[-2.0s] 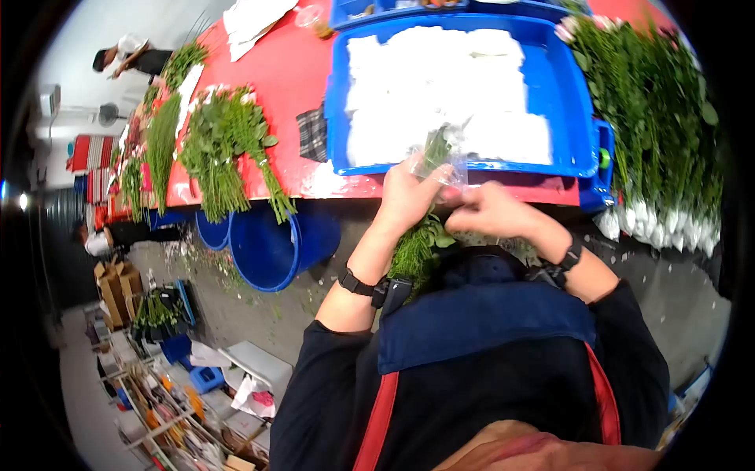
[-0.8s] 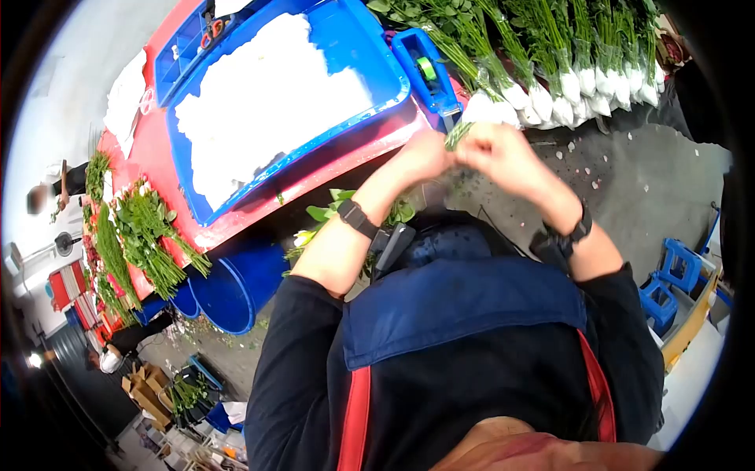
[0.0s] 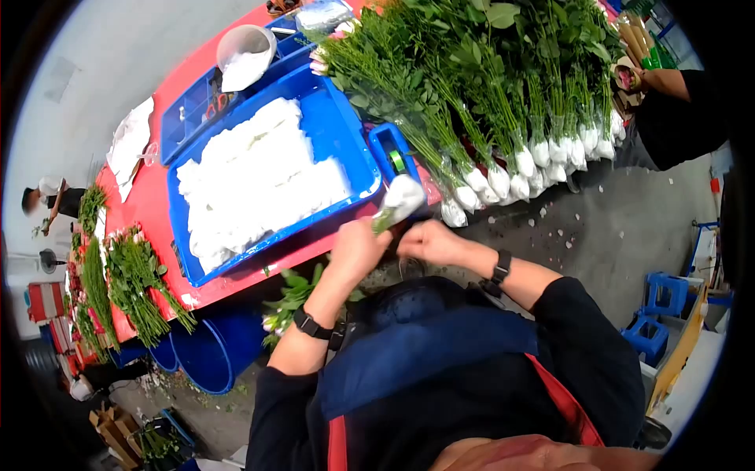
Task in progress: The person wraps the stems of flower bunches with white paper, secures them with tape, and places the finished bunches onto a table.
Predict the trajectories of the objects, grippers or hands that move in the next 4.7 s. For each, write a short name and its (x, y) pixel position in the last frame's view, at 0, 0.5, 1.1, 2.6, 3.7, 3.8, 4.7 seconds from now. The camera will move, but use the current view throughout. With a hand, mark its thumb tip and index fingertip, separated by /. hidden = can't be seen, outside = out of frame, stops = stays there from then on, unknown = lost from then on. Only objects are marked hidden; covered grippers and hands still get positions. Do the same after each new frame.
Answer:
bunch of roses and greenery: (328, 280) (287, 320) (287, 297) hidden hidden hidden hidden
bunch of roses and greenery: (153, 283) (153, 283) (153, 283) (148, 272) (167, 314) (188, 314) (253, 273)
left hand: (385, 232)/(373, 229) (375, 282)/(367, 274) (370, 238)/(356, 235) (176, 297)/(173, 304) (222, 316)/(224, 294) (229, 295)/(228, 284) (278, 210)/(276, 221)
right hand: (402, 250)/(402, 250) (361, 236)/(349, 231) (383, 252)/(369, 239) (216, 226)/(201, 215) (209, 311)/(224, 307) (218, 267)/(237, 264) (270, 155)/(268, 146)

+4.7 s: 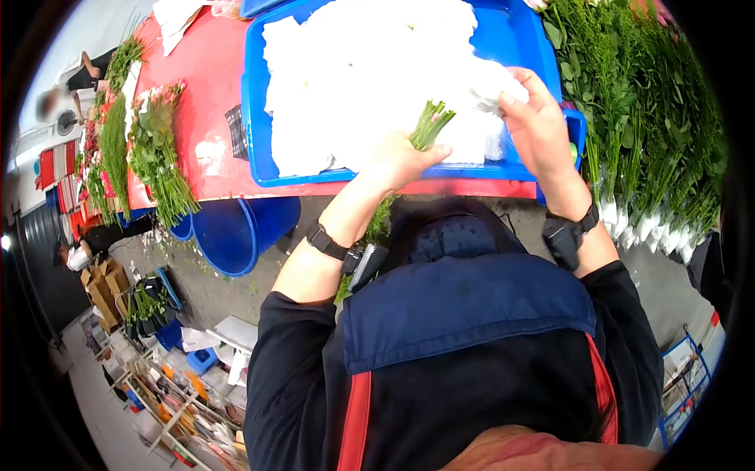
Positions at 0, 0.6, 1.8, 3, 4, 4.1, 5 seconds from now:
bunch of roses and greenery: (380, 218) (376, 217) (387, 252) (189, 281) (150, 274) (148, 277) (138, 285)
white paper piece: (495, 85) (451, 123) (444, 131) (292, 130) (285, 141) (311, 135) (240, 148)
small clear plastic bag: hidden hidden hidden hidden (339, 134) (316, 137) (241, 154)
left hand: (445, 152)/(429, 159) (440, 139)/(438, 146) (425, 135)/(441, 143) (294, 128)/(310, 139) (283, 156)/(299, 151) (289, 160)/(305, 155) (236, 144)/(253, 136)
right hand: (501, 101)/(490, 77) (464, 113)/(418, 90) (424, 143)/(423, 119) (327, 102)/(335, 101) (351, 120)/(354, 119) (321, 142)/(322, 133) (249, 224)/(252, 202)

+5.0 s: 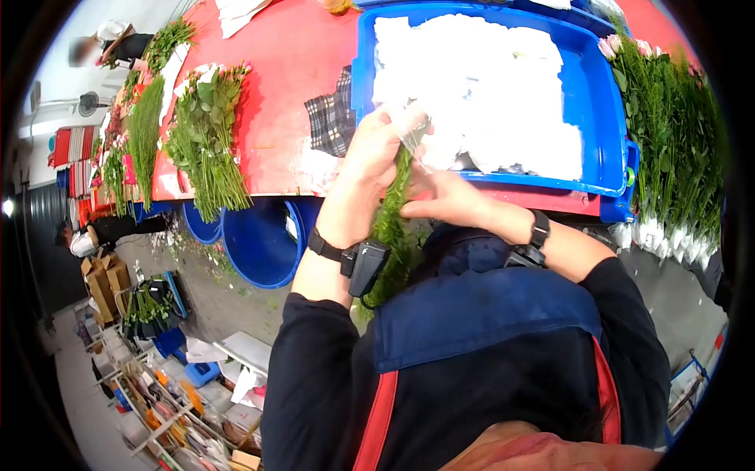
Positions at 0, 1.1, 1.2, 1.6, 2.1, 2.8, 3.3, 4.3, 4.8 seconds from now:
bunch of roses and greenery: (392, 218) (550, 271) (551, 265) (578, 265) (604, 282) (548, 281) (571, 308) hidden hidden
white paper piece: (410, 115) (606, 195) (616, 206) (636, 232) (655, 272) (650, 261) (645, 252) hidden hidden
small clear plastic bag: (410, 122) (606, 198) (614, 208) (634, 233) (653, 273) (648, 262) (643, 254) hidden hidden
left hand: (417, 107)/(423, 108) (599, 222)/(589, 215) (601, 229)/(591, 222) (616, 251)/(607, 248) (638, 287)/(628, 282) (606, 270)/(599, 258) (624, 277)/(613, 275) (674, 263)/(682, 257) (450, 203)/(445, 197)
right hand: (401, 203)/(396, 182) (596, 250)/(594, 242) (632, 229)/(632, 224) (638, 269)/(638, 266) (637, 248)/(640, 243) (648, 262)/(635, 253) (612, 260)/(608, 250) unknown

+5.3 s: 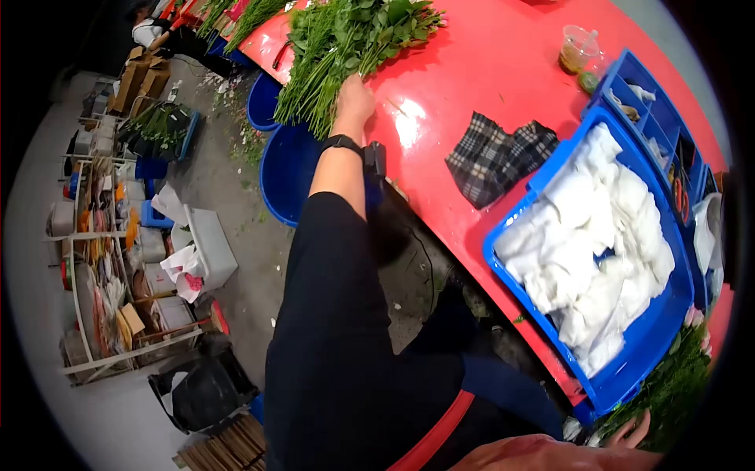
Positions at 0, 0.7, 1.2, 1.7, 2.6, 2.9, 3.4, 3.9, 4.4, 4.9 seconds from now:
bunch of roses and greenery: (377, 49) (480, 121) (457, 252) (501, 395) (544, 402) (531, 406) (527, 407) (537, 402) (544, 401) (551, 404)
white paper piece: hidden hidden hidden (617, 357) (620, 378) (602, 378) (593, 354) (596, 347) (603, 348) (611, 356)
left hand: (370, 88)/(360, 80) (487, 87)/(491, 96) (516, 377)/(551, 364) (545, 373)/(532, 374) (594, 393)/(583, 386) (589, 387)/(582, 377) (589, 364)/(578, 373) (597, 357)/(581, 362) (603, 359)/(591, 364) (612, 362)/(600, 367)
right hand: (636, 420)/(649, 412) (481, 272)/(506, 227) (519, 358)/(530, 350) (621, 359)/(621, 355) (617, 385)/(629, 374) (612, 397)/(617, 387) (593, 405)/(596, 396) (607, 363)/(606, 361) (610, 372)/(617, 362) (604, 365)/(608, 349)

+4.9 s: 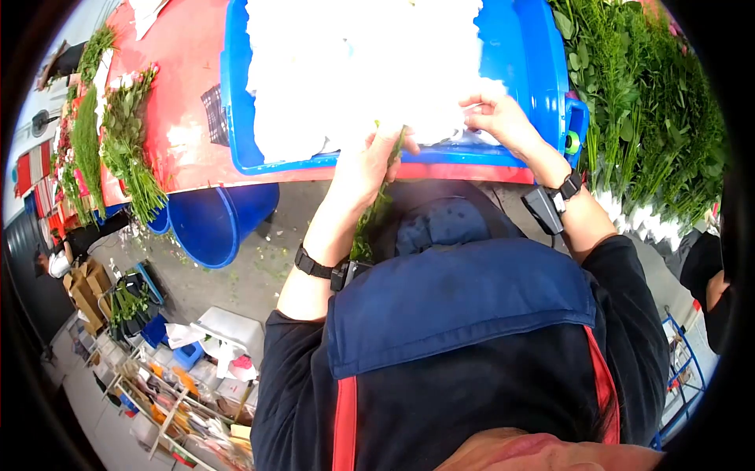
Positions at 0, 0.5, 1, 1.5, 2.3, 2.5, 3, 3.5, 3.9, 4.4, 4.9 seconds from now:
bunch of roses and greenery: (368, 224) (376, 235) (390, 220) (387, 220) (394, 228) (386, 231) (400, 228) (412, 225) (421, 219) (395, 214) (388, 208)
white paper piece: (395, 115) (451, 121) (472, 115) (537, 69) hidden hidden hidden hidden hidden hidden hidden
white paper piece: hidden hidden hidden hidden (493, 104) (485, 101) (464, 132) (467, 117) (450, 106) (423, 94) (416, 89)
left hand: (395, 119)/(412, 134) (439, 140)/(432, 139) (440, 120)/(436, 126) (416, 129)/(415, 138) (461, 157)/(449, 139) (446, 159)/(432, 170) (470, 164)/(464, 175) (444, 118)/(458, 136) (423, 113)/(443, 128) (394, 95)/(414, 113) (390, 88)/(409, 107)
right hand: (466, 122)/(460, 106) (467, 108)/(459, 109) (503, 102)/(492, 99) (553, 70)/(542, 56) (483, 109)/(486, 93) (506, 94)/(504, 86) (462, 159)/(464, 102) (453, 122)/(432, 90) (440, 113)/(429, 110) (486, 94)/(481, 83) (499, 85)/(497, 81)

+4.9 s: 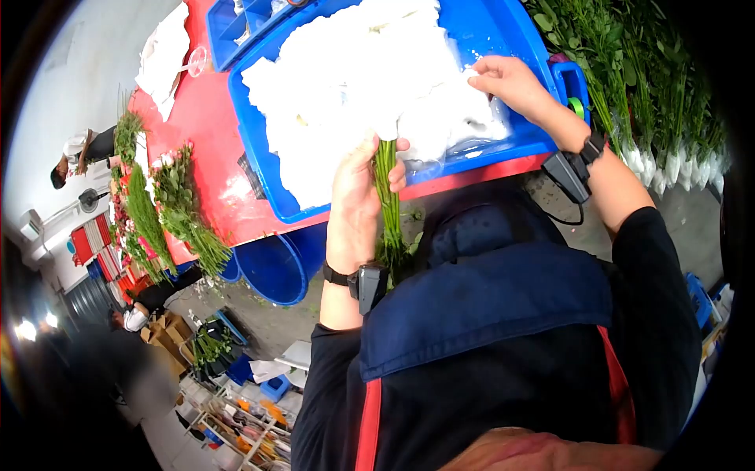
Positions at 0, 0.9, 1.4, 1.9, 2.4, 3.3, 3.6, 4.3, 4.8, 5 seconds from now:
bunch of roses and greenery: (390, 233) (389, 233) (383, 232) (392, 218) (406, 222) (353, 249) (314, 267) (303, 271) (288, 287) (277, 279)
white paper piece: (386, 121) (391, 129) (385, 127) (394, 109) (422, 104) (340, 133) (292, 165) (296, 182) (320, 179) (329, 186)
small clear plastic bag: hidden hidden hidden hidden hidden hidden hidden (396, 159) (342, 177) (327, 194)
left hand: (363, 129)/(386, 139) (373, 138)/(392, 147) (370, 134)/(389, 147) (377, 119)/(394, 129) (393, 115)/(423, 130) (333, 140)/(357, 147) (286, 172)/(300, 172) (285, 193)/(296, 188) (319, 198)/(326, 199) (329, 189)/(325, 187)
right hand: (472, 82)/(471, 78) (477, 32)/(477, 27) (468, 42)/(472, 43) (423, 77)/(417, 45) (404, 102)/(401, 92) (385, 126)/(376, 123) (393, 116)/(391, 109) (406, 153)/(409, 148) (352, 156)/(349, 153) (302, 212)/(298, 210)

